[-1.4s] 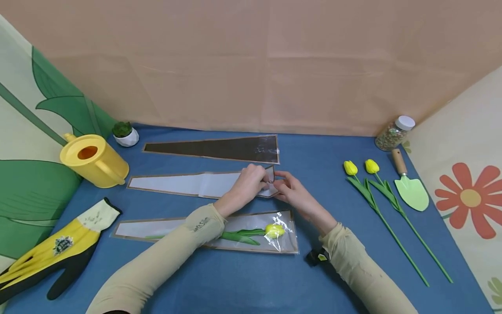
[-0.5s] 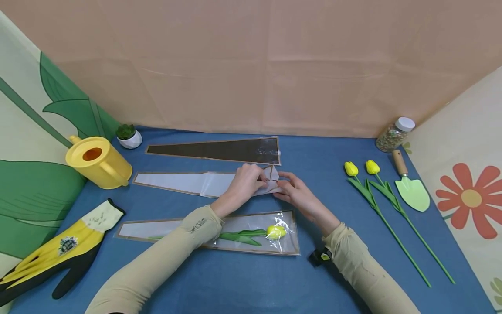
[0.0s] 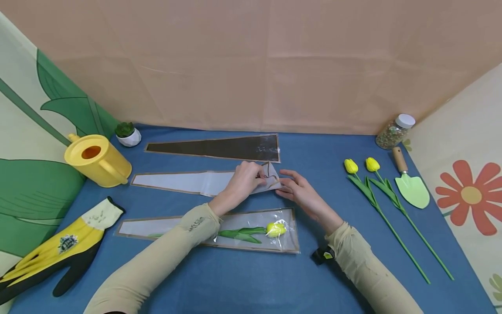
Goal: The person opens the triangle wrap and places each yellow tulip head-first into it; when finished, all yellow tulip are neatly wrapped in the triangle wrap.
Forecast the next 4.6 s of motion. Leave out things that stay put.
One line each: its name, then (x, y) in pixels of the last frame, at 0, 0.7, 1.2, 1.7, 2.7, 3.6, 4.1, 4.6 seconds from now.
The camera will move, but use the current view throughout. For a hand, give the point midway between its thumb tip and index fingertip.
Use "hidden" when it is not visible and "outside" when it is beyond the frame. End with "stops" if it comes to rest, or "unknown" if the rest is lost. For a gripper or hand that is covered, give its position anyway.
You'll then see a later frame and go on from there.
yellow tulip: (378, 208) (378, 208) (378, 208) (378, 208) (377, 208) (378, 188) (373, 184) (369, 180)
right hand: (278, 175) (299, 180) (327, 196) (376, 211) (377, 216) (373, 196) (367, 186) (363, 184)

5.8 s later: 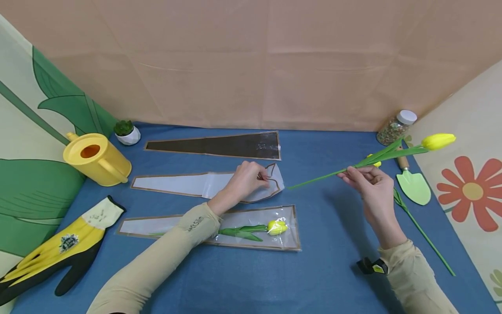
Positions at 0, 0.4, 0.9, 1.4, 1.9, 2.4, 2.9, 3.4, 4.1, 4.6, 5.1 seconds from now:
white triangular flower wrap: (208, 184) (208, 184) (209, 186) (208, 184) (207, 192) (211, 187) (214, 188) (213, 187) (214, 182) stops
yellow tulip: (352, 167) (338, 167) (326, 170) (323, 173) (313, 175) (306, 177) (300, 178) (305, 177) (295, 177) (286, 177) (281, 178)
left hand: (266, 184) (267, 185) (268, 184) (268, 183) (270, 182) (273, 182) (276, 182) (275, 180) (278, 180) (277, 179) (274, 179)
right hand: (345, 169) (330, 168) (319, 173) (316, 175) (305, 178) (299, 179) (295, 180) (300, 178) (288, 179) (281, 180) (276, 183)

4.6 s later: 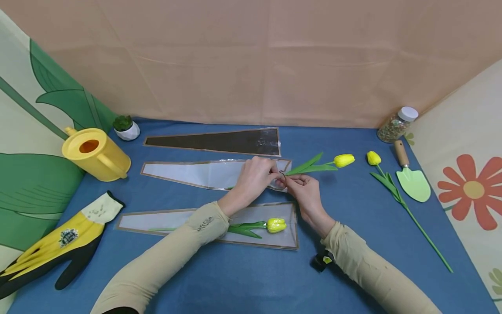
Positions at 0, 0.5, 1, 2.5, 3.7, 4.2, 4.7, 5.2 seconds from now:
white triangular flower wrap: (217, 174) (214, 176) (209, 176) (209, 180) (207, 185) (208, 182) stops
yellow tulip: (285, 174) (280, 175) (277, 181) (278, 181) (281, 181) (272, 182) (272, 181) (264, 182)
right hand: (281, 177) (276, 180) (287, 182) (314, 176) (313, 171) (304, 173) (302, 173) (295, 173)

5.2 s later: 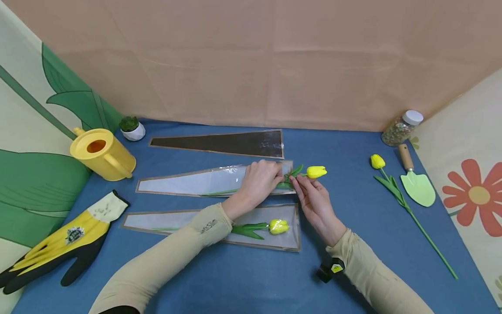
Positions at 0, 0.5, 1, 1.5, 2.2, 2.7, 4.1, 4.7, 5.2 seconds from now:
yellow tulip: (267, 184) (264, 184) (261, 184) (257, 184) (253, 186) (252, 187) (249, 188) (237, 187) (227, 186)
right hand: (298, 175) (292, 177) (290, 178) (285, 180) (281, 181) (280, 183) (303, 184) (289, 182) (286, 180)

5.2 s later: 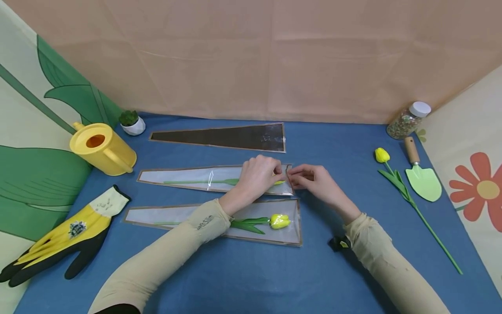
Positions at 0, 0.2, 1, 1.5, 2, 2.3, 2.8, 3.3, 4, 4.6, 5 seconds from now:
black triangular flower wrap: (219, 137) (219, 137) (219, 137) (219, 137) (220, 138) (218, 141) (217, 141) (217, 139) (217, 139) (213, 148) (216, 143)
left hand: (280, 176) (280, 174) (274, 144) (274, 134) (273, 137) (273, 139) (274, 141) (274, 141) (271, 142) (269, 141) (266, 140)
right hand: (287, 175) (298, 166) (293, 141) (284, 134) (284, 133) (281, 135) (276, 138) stops

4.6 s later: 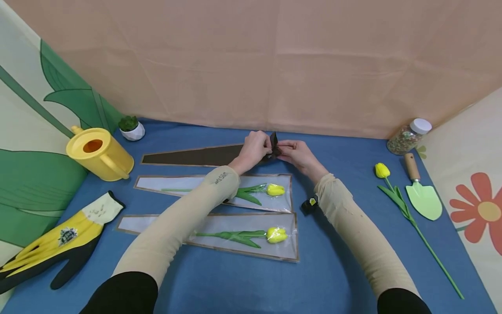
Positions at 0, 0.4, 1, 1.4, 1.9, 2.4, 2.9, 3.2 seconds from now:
yellow tulip: (410, 217) (410, 217) (410, 217) (410, 217) (410, 217) (410, 216) (406, 211) (406, 198)
right hand: (273, 146) (276, 149) (322, 162) (381, 180) (409, 214) (410, 221) (406, 215) (401, 201)

